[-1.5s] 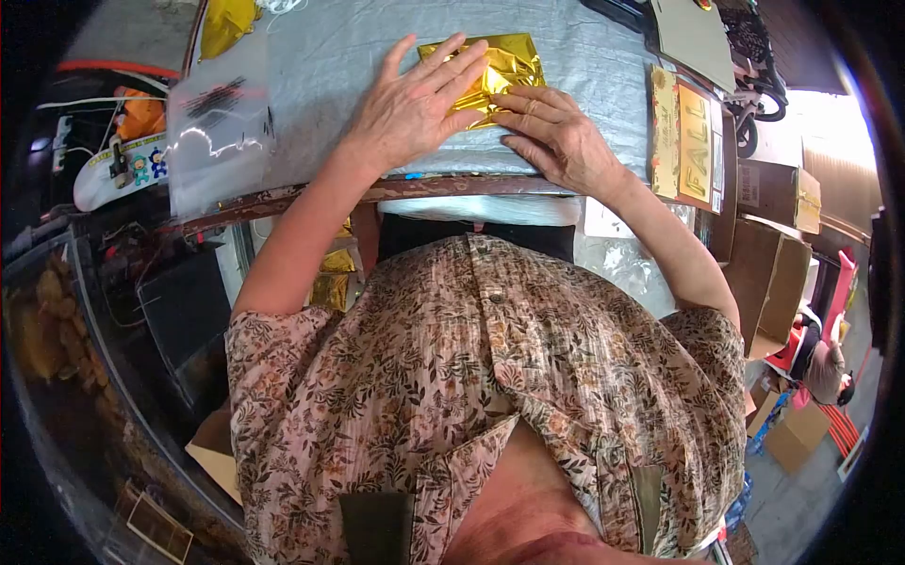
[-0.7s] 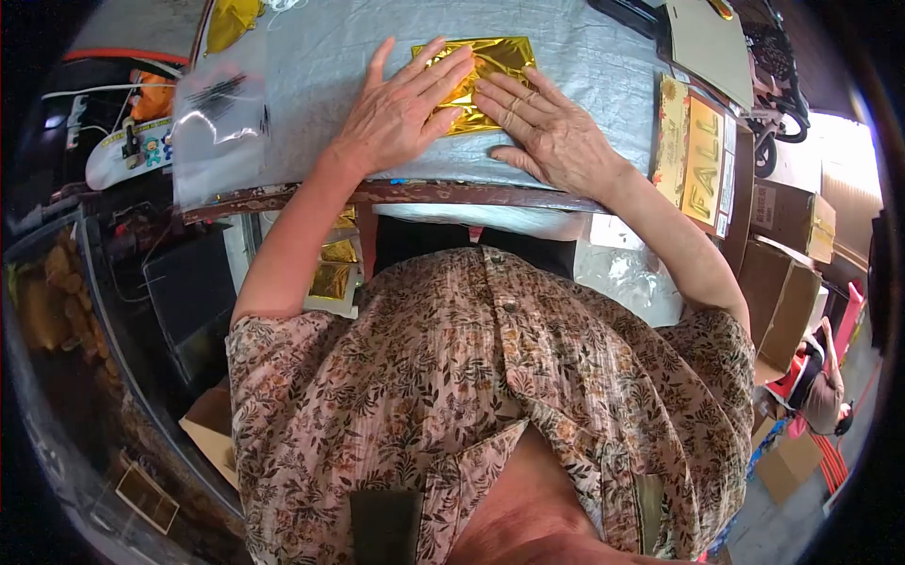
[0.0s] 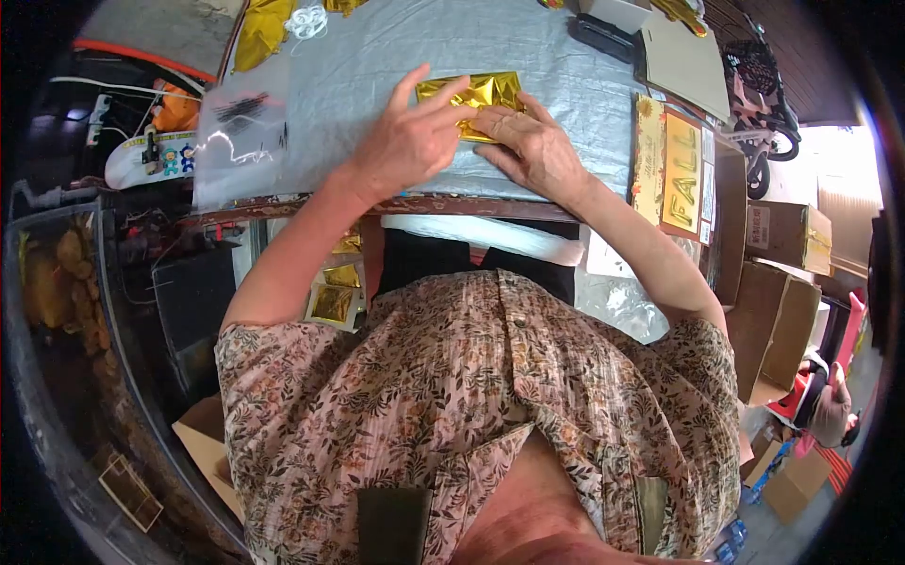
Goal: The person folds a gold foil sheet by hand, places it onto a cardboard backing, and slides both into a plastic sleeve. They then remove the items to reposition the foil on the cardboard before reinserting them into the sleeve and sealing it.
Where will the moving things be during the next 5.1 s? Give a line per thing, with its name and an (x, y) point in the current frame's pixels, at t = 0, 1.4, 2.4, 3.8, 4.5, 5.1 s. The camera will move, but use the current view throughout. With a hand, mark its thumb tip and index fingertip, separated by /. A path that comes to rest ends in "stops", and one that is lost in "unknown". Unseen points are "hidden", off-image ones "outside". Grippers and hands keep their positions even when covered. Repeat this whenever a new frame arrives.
folded gold foil sheet: (471, 103) (448, 149) (761, 218) (448, 99) (438, 106) (426, 109)
cardboard backing card: (684, 65) (684, 65) (698, 65) (432, 106) (440, 115) (440, 115)
left hand: (454, 136)/(462, 125) (427, 134)/(441, 119) (665, 89)/(654, 82) (367, 176)/(383, 161) (429, 135)/(430, 79) (423, 140)/(418, 80)
right hand: (482, 155)/(471, 119) (502, 152)/(499, 151) (765, 257)/(761, 246) (491, 96)/(490, 100) (472, 102)/(475, 110) (456, 131)/(444, 85)

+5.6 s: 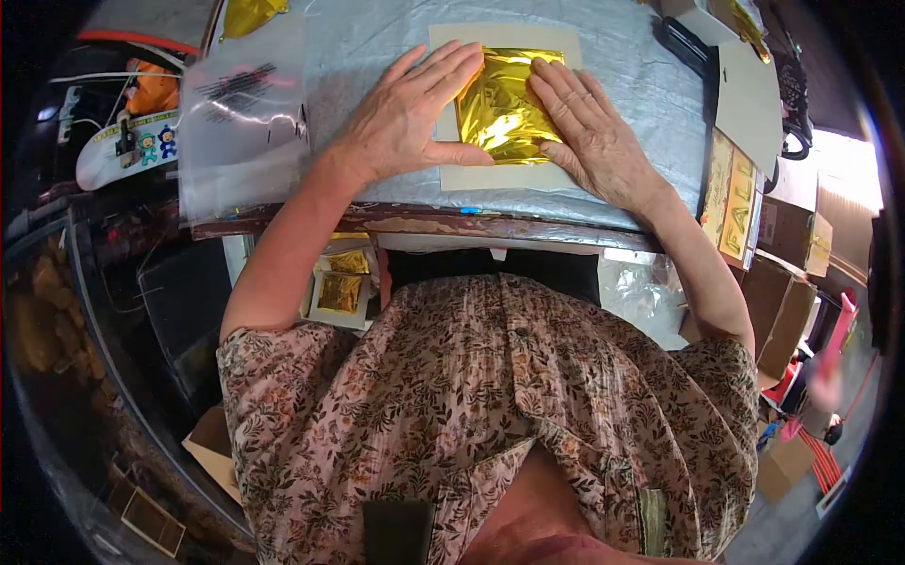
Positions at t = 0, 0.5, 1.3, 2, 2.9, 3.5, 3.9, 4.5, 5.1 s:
folded gold foil sheet: (509, 106) (510, 102) (512, 108) (529, 106) hidden (523, 111) stops
small clear plastic straw: hidden hidden hidden hidden hidden (516, 180) (514, 176) (516, 165) (559, 181)
left hand: (484, 157)/(478, 57) (486, 155)/(495, 57) (474, 158)/(506, 70) unknown
right hand: (541, 144)/(534, 78) (539, 143)/(536, 76) (556, 151)/(539, 82) (572, 145)/(557, 79) unknown

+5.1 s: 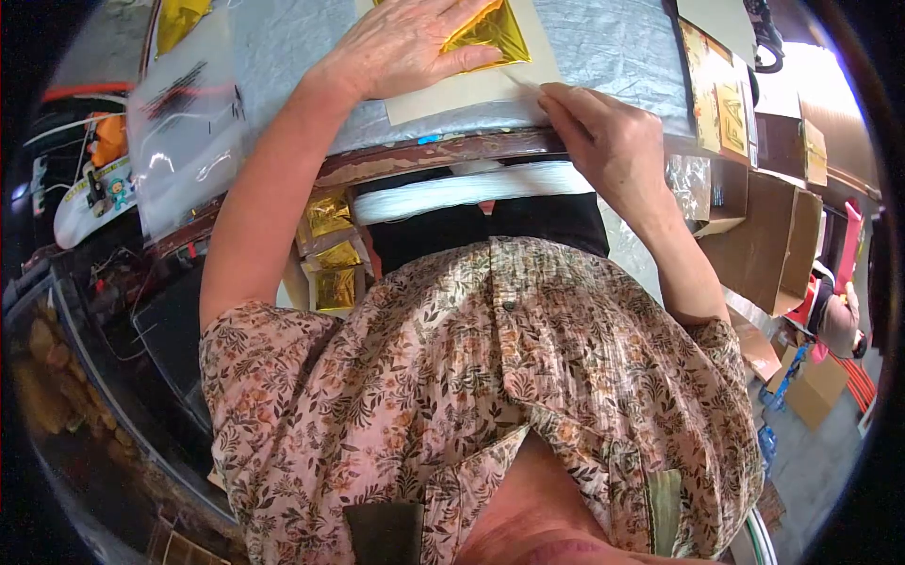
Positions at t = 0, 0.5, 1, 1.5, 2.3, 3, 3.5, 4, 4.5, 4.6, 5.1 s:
folded gold foil sheet: (469, 25) (471, 25) (467, 29) (445, 20) stops
small clear plastic straw: (525, 86) hidden hidden hidden outside outside stops
right hand: (551, 106)/(550, 92) (558, 94)/(562, 82) (535, 91)/(527, 60) outside outside outside outside outside stops

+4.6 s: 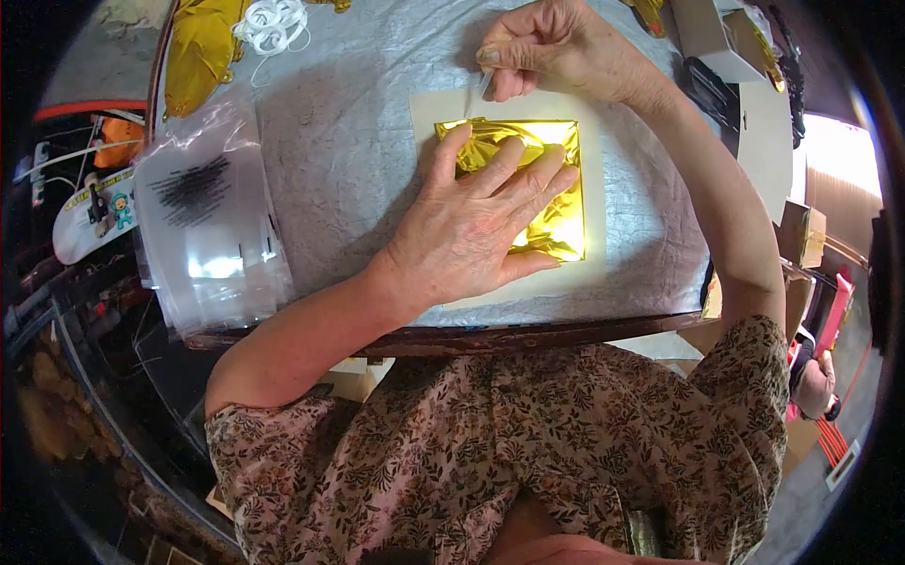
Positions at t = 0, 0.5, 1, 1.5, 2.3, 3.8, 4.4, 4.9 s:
folded gold foil sheet: (512, 191) (511, 190) (512, 190) (511, 189) (512, 189) (514, 189) (522, 187) (530, 191)
right hand: (483, 50)/(488, 73) (477, 49)/(485, 71) (485, 53)/(495, 78) (480, 49)/(489, 76) (467, 61)/(486, 85) (467, 65)/(493, 93) (741, 24)/(736, 15) (581, 175)/(561, 133)

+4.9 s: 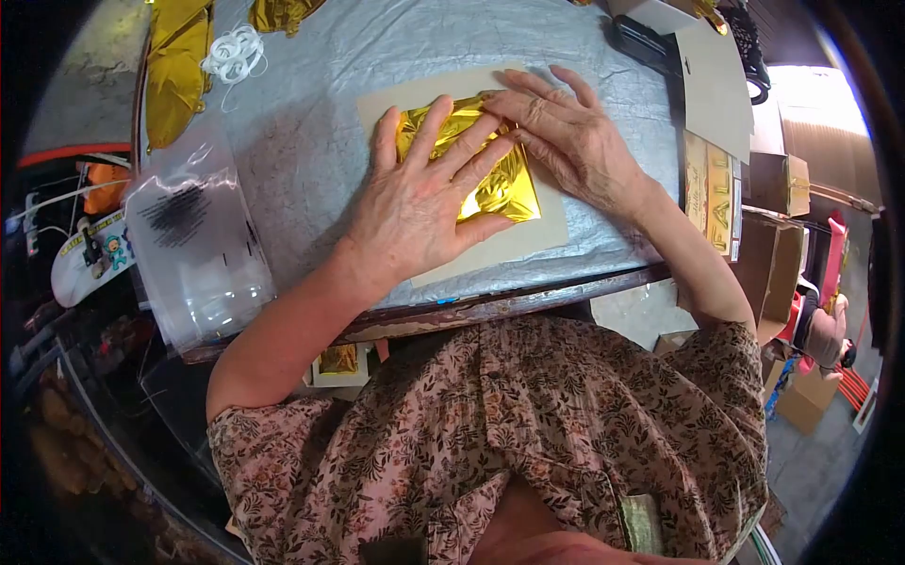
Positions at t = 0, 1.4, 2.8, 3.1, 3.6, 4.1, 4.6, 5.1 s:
folded gold foil sheet: (474, 161) (461, 168) (468, 170) (466, 169) (470, 175) (471, 181) (471, 181) (482, 157)
cardboard backing card: (464, 172) (464, 172) (464, 172) (464, 172) (464, 172) (464, 172) (481, 163) (479, 164)
left hand: (506, 222)/(505, 141) (464, 245)/(432, 102) (483, 238)/(478, 112) unknown
right hand: (520, 139)/(492, 103) (530, 215)/(501, 124) (527, 210)/(502, 117) (526, 209)/(501, 107) (532, 221)/(495, 113) (568, 137)/(564, 109) (540, 124)/(540, 121) (537, 152)/(532, 150)

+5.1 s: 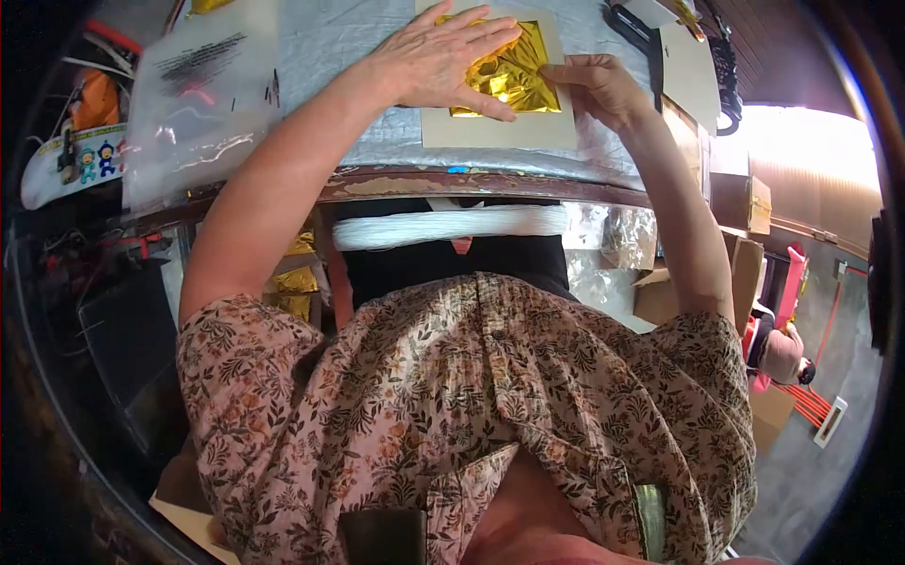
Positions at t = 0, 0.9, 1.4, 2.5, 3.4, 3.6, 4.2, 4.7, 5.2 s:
folded gold foil sheet: (501, 66) (559, 96) (625, 92) (596, 83) (595, 84) (607, 97) (585, 100) (582, 109) (576, 114)
cardboard backing card: (495, 75) (551, 105) (608, 119) (582, 94) (579, 103) (570, 113) (566, 127) (563, 133) (561, 134)
small coil of white string: hidden hidden hidden outside (585, 74) (580, 95) (583, 144) (526, 111) hidden
left hand: (498, 114)/(520, 29) (507, 27)/(505, 30) (576, 66)/(590, 71) outside (568, 79)/(559, 44) (582, 132)/(573, 47) (585, 125)/(582, 102) (527, 100)/(502, 49) (544, 162)/(522, 135)
right hand: (545, 72)/(540, 73) (605, 114)/(596, 118) (635, 132)/(604, 107) (623, 118)/(605, 100) (640, 123)/(626, 113) (635, 130)/(617, 114) (631, 140)/(615, 131) (628, 143)/(616, 139) (621, 143)/(611, 139)

